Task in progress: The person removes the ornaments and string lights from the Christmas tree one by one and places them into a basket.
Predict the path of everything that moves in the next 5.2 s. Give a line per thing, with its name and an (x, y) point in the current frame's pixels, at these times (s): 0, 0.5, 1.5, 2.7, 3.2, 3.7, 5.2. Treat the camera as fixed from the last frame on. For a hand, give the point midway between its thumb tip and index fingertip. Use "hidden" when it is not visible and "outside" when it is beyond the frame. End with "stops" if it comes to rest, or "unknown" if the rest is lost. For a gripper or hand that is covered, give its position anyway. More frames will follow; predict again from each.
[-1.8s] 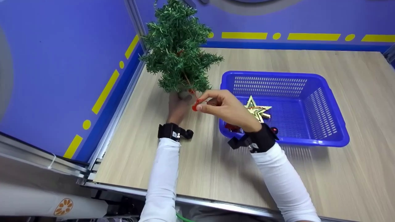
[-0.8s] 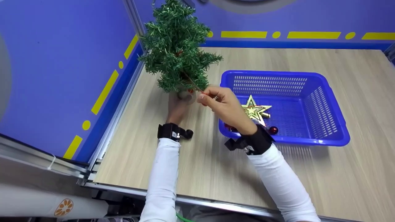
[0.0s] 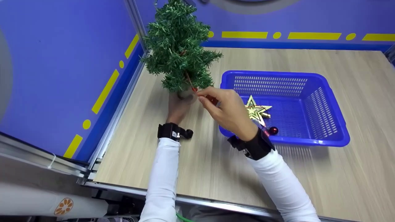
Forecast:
red string lights: (194, 89) (188, 93) (203, 84) (191, 63) (171, 92) (189, 92) (202, 85)
right hand: (200, 100) (191, 103) (209, 91) (196, 67) (169, 99) (186, 107) (208, 96)

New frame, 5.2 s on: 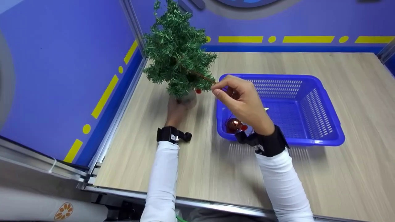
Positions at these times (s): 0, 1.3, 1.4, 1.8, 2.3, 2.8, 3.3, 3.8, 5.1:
red string lights: (209, 85) (199, 95) (199, 95) (195, 97) (194, 98) (190, 100) (191, 99) (192, 99) (181, 103)
right hand: (216, 94) (207, 104) (206, 104) (200, 107) (200, 108) (196, 110) (196, 110) (196, 109) (186, 113)

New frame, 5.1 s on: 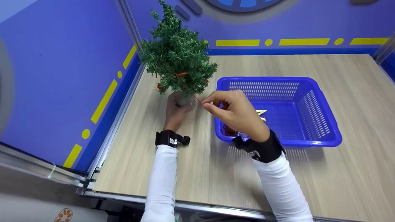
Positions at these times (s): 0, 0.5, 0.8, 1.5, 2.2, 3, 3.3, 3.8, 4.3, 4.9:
red string lights: (199, 101) (196, 103) (203, 92) (205, 87) (206, 87) (209, 92) (207, 74) (206, 58) (205, 60) (184, 60)
right hand: (205, 109) (203, 111) (209, 101) (215, 99) (218, 100) (224, 95) (219, 86) (216, 65) (221, 63) (189, 66)

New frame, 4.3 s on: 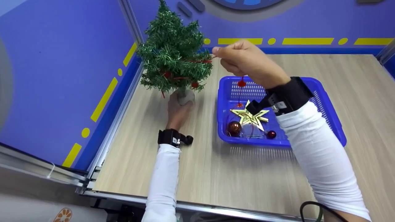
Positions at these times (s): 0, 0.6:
red string lights: (210, 59) (190, 58)
right hand: (227, 62) (195, 65)

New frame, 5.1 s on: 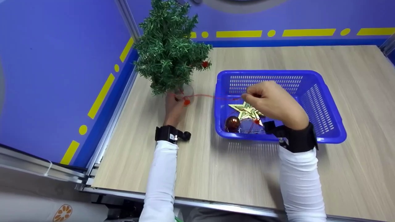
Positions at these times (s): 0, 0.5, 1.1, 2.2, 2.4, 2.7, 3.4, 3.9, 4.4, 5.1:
small green Christmas tree: (170, 49) (170, 49) (171, 50) (170, 49) (170, 49) (172, 49) (174, 49) (177, 50) stops
red string lights: (224, 99) (224, 104) (218, 106) (193, 116) (195, 111) (194, 98) (187, 102) (175, 114) (169, 115) (169, 115)
right hand: (250, 104) (252, 109) (233, 108) (202, 122) (203, 117) (202, 107) (197, 113) (184, 125) (176, 129) (177, 129)

